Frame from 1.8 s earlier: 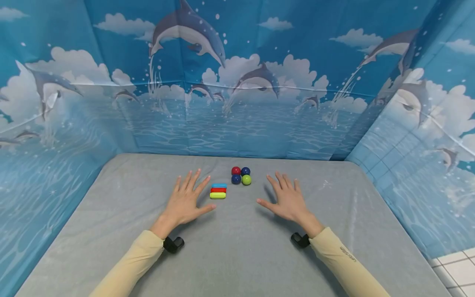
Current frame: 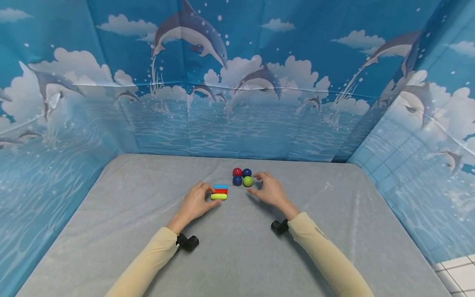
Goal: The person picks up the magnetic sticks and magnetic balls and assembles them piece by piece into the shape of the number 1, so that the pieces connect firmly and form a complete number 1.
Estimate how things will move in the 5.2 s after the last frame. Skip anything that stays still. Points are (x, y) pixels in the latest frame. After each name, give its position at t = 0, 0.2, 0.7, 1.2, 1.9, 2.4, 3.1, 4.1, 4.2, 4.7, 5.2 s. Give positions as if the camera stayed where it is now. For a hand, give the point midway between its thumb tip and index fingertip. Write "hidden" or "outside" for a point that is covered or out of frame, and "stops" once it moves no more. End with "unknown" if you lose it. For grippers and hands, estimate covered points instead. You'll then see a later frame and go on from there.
yellow-green magnetic stick: (219, 196) (219, 196) (219, 196) (219, 197) (219, 196) (219, 197) (220, 198) (228, 203) (229, 203) (234, 203) (238, 204)
left hand: (225, 198) (224, 198) (225, 199) (225, 198) (224, 199) (224, 199) (227, 201) (235, 206) (236, 206) (241, 206) (244, 206)

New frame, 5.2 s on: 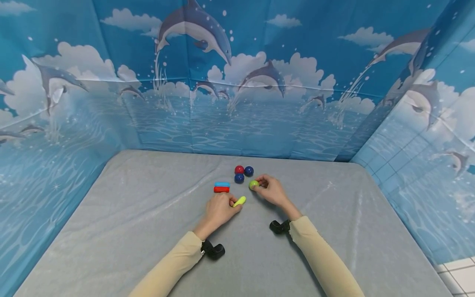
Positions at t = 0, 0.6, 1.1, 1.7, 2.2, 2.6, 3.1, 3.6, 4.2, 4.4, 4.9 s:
yellow-green magnetic stick: (240, 202) (243, 200) (245, 199) (247, 199) (247, 198) (247, 197) (248, 195) (249, 195) stops
left hand: (247, 204) (250, 202) (252, 202) (254, 200) (255, 200) (255, 199) (256, 198) (256, 198) (257, 199) stops

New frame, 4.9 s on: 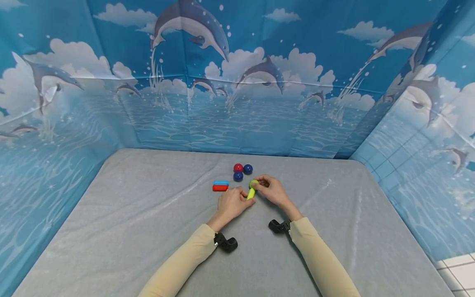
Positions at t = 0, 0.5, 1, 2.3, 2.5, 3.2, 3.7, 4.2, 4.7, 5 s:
left hand: (259, 198) (256, 196) (251, 184) (245, 175) (245, 175) (247, 175) (246, 175) (245, 176) (246, 179) (248, 181)

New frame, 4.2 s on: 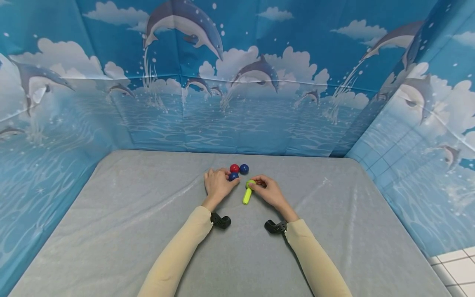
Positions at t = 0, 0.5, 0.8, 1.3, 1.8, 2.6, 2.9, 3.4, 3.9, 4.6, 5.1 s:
dark blue magnetic ball: (234, 177) (234, 179) (235, 181) (233, 186) (234, 191) (235, 198) (235, 199) (236, 202) stops
left hand: (241, 176) (242, 179) (244, 181) (242, 187) (243, 191) (245, 199) (245, 201) (246, 203) stops

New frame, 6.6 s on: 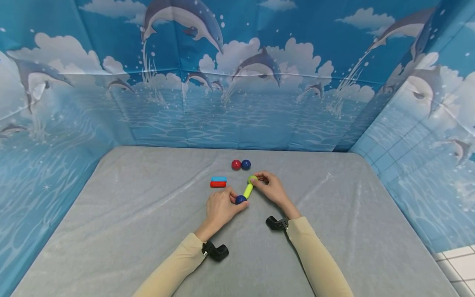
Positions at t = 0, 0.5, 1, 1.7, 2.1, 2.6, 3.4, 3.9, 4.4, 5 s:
left hand: (249, 202) (249, 201) (249, 202) (250, 202) (250, 202) (251, 202) (236, 193) (229, 185) stops

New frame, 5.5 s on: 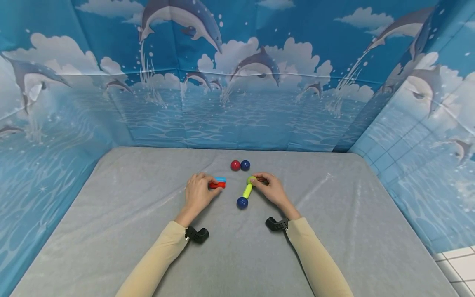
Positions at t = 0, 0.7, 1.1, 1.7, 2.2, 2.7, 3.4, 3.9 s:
red magnetic stick: (217, 186) (217, 186) (218, 186) (219, 188) (218, 193) (221, 199) (224, 204) (226, 208)
left hand: (226, 186) (226, 185) (226, 186) (227, 189) (228, 193) (230, 199) (233, 206) (235, 210)

